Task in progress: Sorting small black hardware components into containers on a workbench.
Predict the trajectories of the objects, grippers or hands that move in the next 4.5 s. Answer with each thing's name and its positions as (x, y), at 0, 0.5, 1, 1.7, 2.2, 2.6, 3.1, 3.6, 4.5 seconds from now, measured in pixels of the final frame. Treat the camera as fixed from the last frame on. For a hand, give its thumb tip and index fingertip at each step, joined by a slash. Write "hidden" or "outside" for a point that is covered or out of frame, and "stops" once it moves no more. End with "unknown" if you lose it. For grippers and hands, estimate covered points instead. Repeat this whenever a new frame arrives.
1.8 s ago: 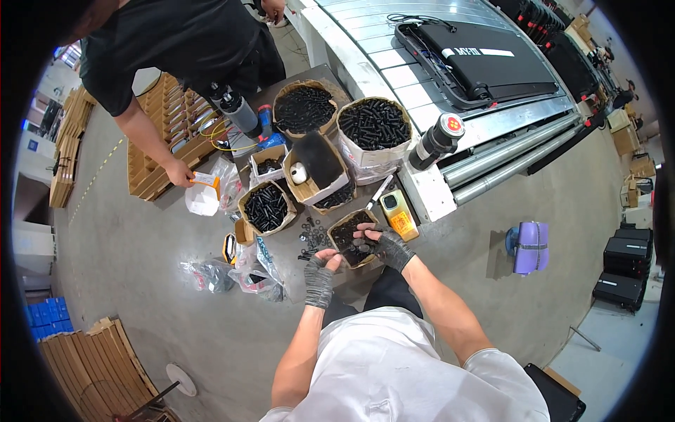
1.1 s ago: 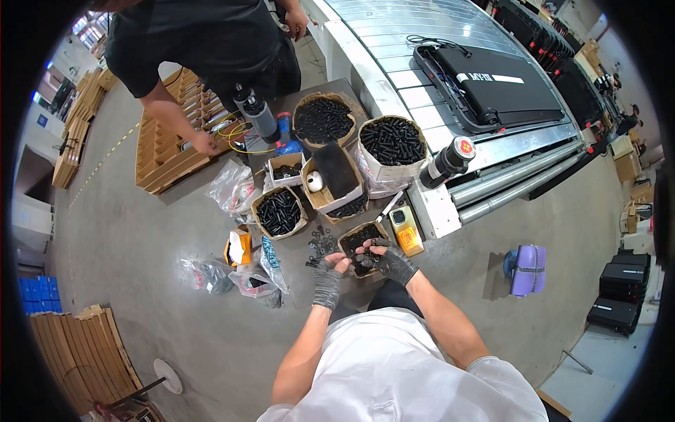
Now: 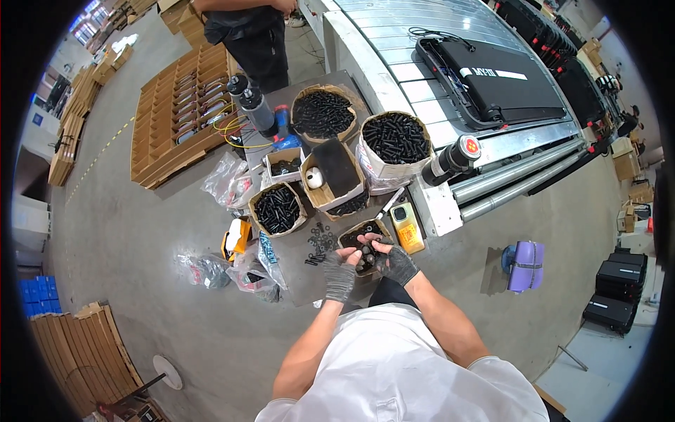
black bolts fitted with washers: (358, 251) (358, 249) (359, 251) hidden hidden hidden (302, 281) (307, 263) (348, 265)
right hand: (376, 244)/(367, 236) (374, 245)/(366, 240) (372, 245)/(363, 242) (360, 243)/(348, 243) (362, 246)/(358, 244) (372, 255)/(367, 256) (380, 242)/(377, 242) (373, 251)/(370, 245) (379, 239)/(371, 238)

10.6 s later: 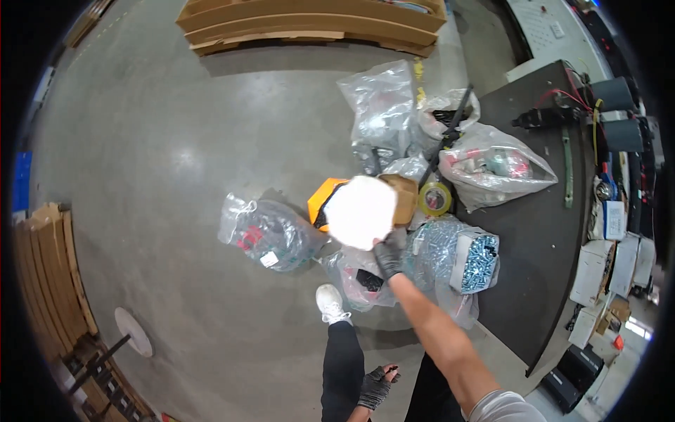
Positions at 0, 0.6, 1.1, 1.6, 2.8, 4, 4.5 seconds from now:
empty brown cardboard box with white outside: (400, 200) (410, 203) (509, 362) (562, 367) (528, 367) (520, 368) (554, 324)
white and orange box: (361, 212) (312, 169) stops
black bolts fitted with washers: (391, 371) (388, 368) (387, 387) (530, 406) (512, 376) (496, 383) (535, 338)
left hand: (394, 370)/(396, 365) (383, 365)/(384, 362) (390, 387)/(390, 380) (531, 406)/(533, 401) (517, 374)/(511, 368) (501, 381)/(495, 377) (539, 338)/(533, 333)
right hand: (374, 240)/(385, 224) (411, 220)/(411, 215) (514, 367)/(517, 356) (553, 373)/(563, 355) (585, 320)/(587, 309) (569, 355)/(574, 346) (565, 332)/(577, 316)

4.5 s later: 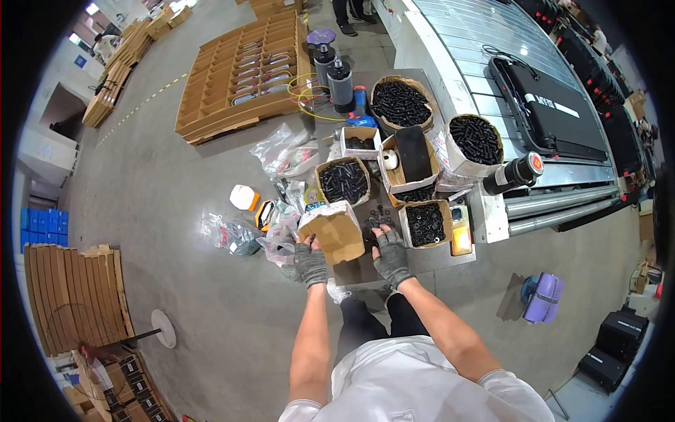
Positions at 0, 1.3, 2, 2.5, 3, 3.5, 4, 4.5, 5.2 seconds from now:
empty brown cardboard box with white outside: (332, 233) (315, 258) (307, 248) (349, 211) (357, 210) (358, 206) (354, 206) (352, 210) (356, 212)
small cardboard box of long black bolts: (343, 181) (352, 184) (345, 170) stops
black bolts fitted with washers: (311, 242) (295, 269) (287, 259) (333, 218) (334, 230) (347, 225) (359, 221) (372, 217) (372, 217)
left hand: (314, 241)/(307, 238) (297, 269)/(294, 267) (299, 253)/(297, 251) (332, 219)/(330, 217) (339, 228)/(334, 221) (365, 222)/(366, 216) (365, 229)/(371, 219) (331, 245)/(322, 237) (361, 261)/(358, 256)
right hand: (375, 247)/(375, 229) (350, 201)/(350, 203) (358, 181)/(354, 183) (372, 214)/(378, 199) (384, 218)/(387, 202) (383, 218)/(389, 206) (381, 213)/(385, 205) (385, 223)/(389, 213) (378, 257)/(383, 250)

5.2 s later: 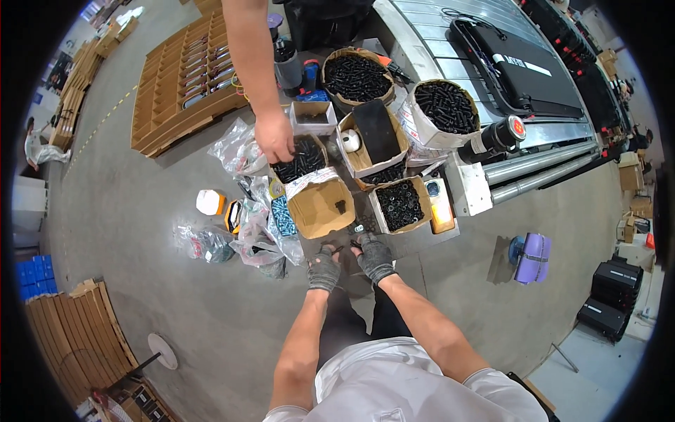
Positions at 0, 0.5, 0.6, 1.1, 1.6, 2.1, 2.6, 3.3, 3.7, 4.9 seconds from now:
black bolt: hidden hidden hidden hidden hidden (364, 272) (363, 257) (393, 233) (396, 232) (399, 239)
handful of black washers: hidden hidden hidden hidden hidden hidden (399, 208) (419, 225) (423, 230) (422, 241)
left hand: (337, 253)/(333, 248) (349, 251)/(341, 252) (348, 252)/(340, 251) (340, 255)/(333, 251) (361, 272)/(360, 269) (363, 274)/(361, 268) (367, 258)/(364, 253) (391, 239)/(389, 234) (393, 237)/(389, 231) (401, 242)/(396, 235)
right hand: (355, 247)/(359, 238) (353, 247)/(358, 244) (353, 246)/(358, 244) (359, 250)/(363, 247) (365, 270)/(368, 268) (389, 211)/(389, 198) (394, 204)/(395, 202) (427, 215)/(416, 213) (428, 220)/(417, 212) (438, 238)/(415, 227)

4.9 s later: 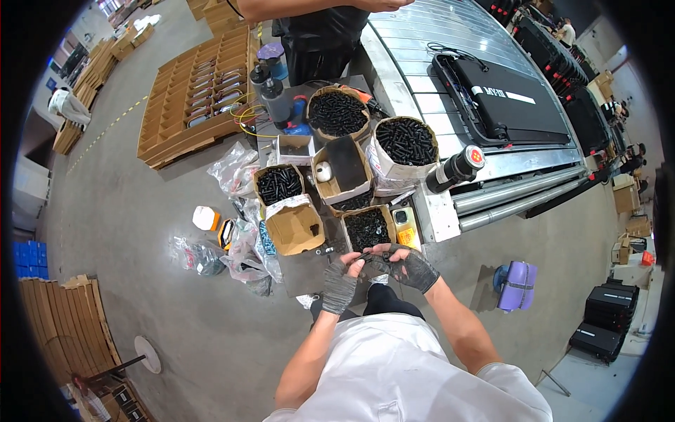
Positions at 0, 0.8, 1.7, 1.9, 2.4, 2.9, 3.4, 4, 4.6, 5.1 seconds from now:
black bolt: (360, 258) (353, 257) (352, 251) (352, 249) (352, 246) (347, 250) (350, 250) (357, 249) stops
handful of black washers: (381, 262) (374, 260) (365, 261) stops
left hand: (361, 261)/(358, 255) (354, 260)/(351, 254) (355, 256)/(351, 250) (352, 255)/(348, 249) (352, 253)/(347, 248) (346, 256)/(341, 249) (348, 255)/(346, 250) (353, 252)/(353, 248) (352, 249)/(353, 244) (356, 248)/(356, 243)
right hand: (395, 259)/(375, 249) (382, 255)/(368, 246) (367, 251)/(358, 241) (366, 247)/(358, 240) (366, 241)/(358, 234) (366, 246)/(359, 236) stops

